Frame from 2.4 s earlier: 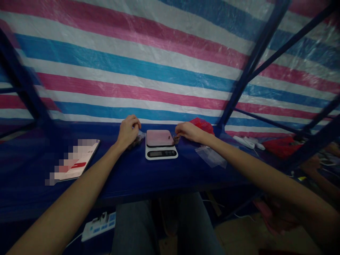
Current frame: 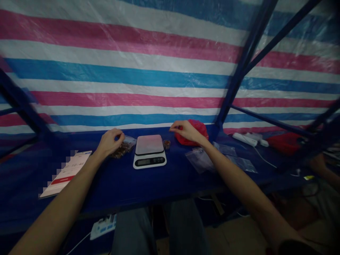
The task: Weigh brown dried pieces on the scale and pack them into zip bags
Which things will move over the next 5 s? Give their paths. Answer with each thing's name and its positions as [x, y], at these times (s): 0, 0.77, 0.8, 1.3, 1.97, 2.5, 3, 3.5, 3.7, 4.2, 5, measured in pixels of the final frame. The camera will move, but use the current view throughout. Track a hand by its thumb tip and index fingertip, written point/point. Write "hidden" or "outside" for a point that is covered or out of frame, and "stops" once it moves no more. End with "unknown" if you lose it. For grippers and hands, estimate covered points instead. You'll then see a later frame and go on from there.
left hand: [124, 136]/[121, 141] [127, 139]/[125, 143] [127, 139]/[125, 143] [127, 138]/[126, 142] [127, 138]/[126, 143] [129, 138]/[127, 143] [129, 138]/[127, 143] [131, 138]/[129, 143] stops
right hand: [172, 131]/[172, 133] [183, 134]/[181, 132] [184, 134]/[182, 132] [187, 132]/[186, 131] [186, 138]/[185, 139] [187, 126]/[185, 126] [174, 134]/[174, 133] [165, 143]/[163, 142] [165, 142]/[164, 142] [169, 135]/[162, 129] [159, 156]/[165, 161]

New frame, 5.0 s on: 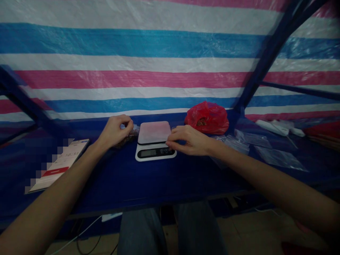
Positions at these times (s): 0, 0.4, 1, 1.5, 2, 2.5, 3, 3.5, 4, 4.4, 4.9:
small clear plastic cup: [176, 133] [176, 132] [159, 119] [156, 126] stops
left hand: [132, 123]/[130, 130] [131, 123]/[129, 130] [131, 123]/[128, 130] [132, 123]/[129, 130] [134, 123]/[130, 131] [132, 121]/[129, 129] [133, 119]/[131, 129] [133, 119]/[131, 128] [130, 118]/[129, 128] [127, 118]/[126, 126] [122, 116]/[122, 124]
right hand: [167, 145]/[175, 151] [174, 132]/[169, 124] [157, 127]/[150, 104] [202, 118]/[199, 120] [200, 118]/[199, 119] [200, 112]/[198, 111] [165, 115]/[163, 115] [155, 122]/[153, 122] [160, 109]/[158, 111] [241, 124]/[230, 128] [237, 142]/[240, 141]

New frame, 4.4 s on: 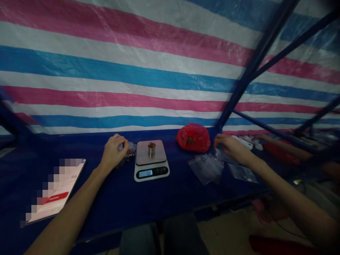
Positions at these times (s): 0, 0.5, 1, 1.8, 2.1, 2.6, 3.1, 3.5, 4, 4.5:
small clear plastic cup: [151, 148] [151, 148] [151, 148] [151, 148] [151, 148] [151, 148] [152, 147] [151, 147] [147, 149] [168, 138]
clear zip bag: hidden [219, 162] [216, 162] [151, 153] [149, 152] [147, 151] [146, 154] [146, 154] [145, 154] [133, 148]
left hand: [128, 142]/[126, 149] [123, 141]/[122, 147] [129, 142]/[128, 149] [146, 157]/[155, 142] [147, 157]/[157, 149] [138, 150]/[141, 139] [143, 150]/[143, 149] [142, 152]/[144, 147] [147, 155]/[149, 148] [139, 140]/[137, 136]
right hand: [219, 148]/[211, 151] [216, 161]/[218, 160] [215, 159]/[217, 160] [154, 164]/[153, 167] [148, 172]/[141, 166] [152, 151]/[154, 140] [151, 152]/[151, 144] [150, 153]/[150, 144] [151, 153]/[143, 146] [168, 138]/[164, 134]

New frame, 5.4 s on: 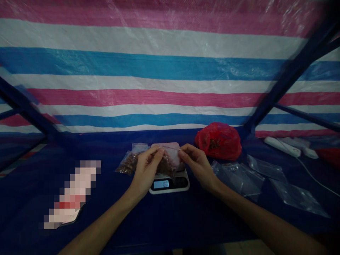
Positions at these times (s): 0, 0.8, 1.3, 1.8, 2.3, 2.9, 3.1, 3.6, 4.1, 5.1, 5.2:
clear zip bag: [170, 160] [170, 155] [173, 163] [169, 158] [156, 154] [144, 150] stops
left hand: [165, 150]/[169, 156] [165, 139]/[165, 147] [172, 149]/[170, 154] [163, 140]/[163, 143] unknown
right hand: [179, 152]/[179, 159] [174, 140]/[175, 149] [172, 150]/[175, 158] [173, 145]/[177, 153] [215, 140]/[214, 142] [207, 145]/[204, 142] [207, 144]/[203, 142] [215, 135]/[211, 134] [189, 146]/[185, 148] [189, 140]/[184, 140] [201, 134]/[193, 138]

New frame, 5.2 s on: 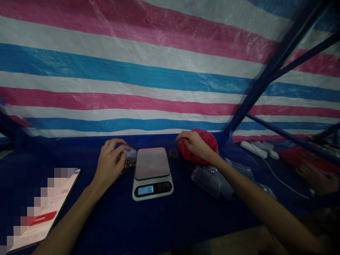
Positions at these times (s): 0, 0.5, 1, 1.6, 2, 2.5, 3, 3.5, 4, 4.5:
clear zip bag: [129, 158] [129, 158] [129, 158] [129, 158] [129, 158] [129, 158] [129, 158] [118, 160] [129, 163] [129, 163]
left hand: [124, 151]/[130, 151] [125, 151]/[130, 152] [124, 152]/[130, 151] [124, 151]/[130, 151] [124, 151]/[129, 151] [118, 151]/[118, 147] [134, 154]/[134, 144] [115, 140]/[114, 137] [124, 149]/[127, 139] [123, 150]/[129, 145]
right hand: [185, 140]/[178, 143] [187, 148]/[185, 147] [196, 141]/[194, 142] [177, 148]/[171, 149] [193, 139]/[191, 138] [191, 150]/[188, 151] [193, 156]/[190, 152] [193, 148]/[190, 151] [194, 145]/[192, 146] [174, 149]/[169, 153]

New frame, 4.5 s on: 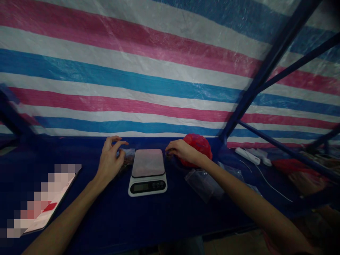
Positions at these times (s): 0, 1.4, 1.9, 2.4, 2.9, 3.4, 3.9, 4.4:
small clear plastic cup: [169, 154] [169, 154] [169, 154] [169, 154] [175, 158] [167, 149] [168, 153] [169, 155]
left hand: [122, 149]/[128, 144] [123, 150]/[128, 148] [123, 150]/[128, 148] [126, 151]/[131, 150] [172, 164]/[176, 155] [169, 156]/[171, 151] [169, 159]/[171, 152] [149, 145]/[151, 135]
right hand: [169, 151]/[165, 154] [175, 160]/[173, 163] [169, 150]/[167, 147] [184, 162]/[179, 157] [191, 170]/[183, 171] [175, 172]/[175, 157] [177, 157]/[176, 159] [170, 155]/[168, 154]

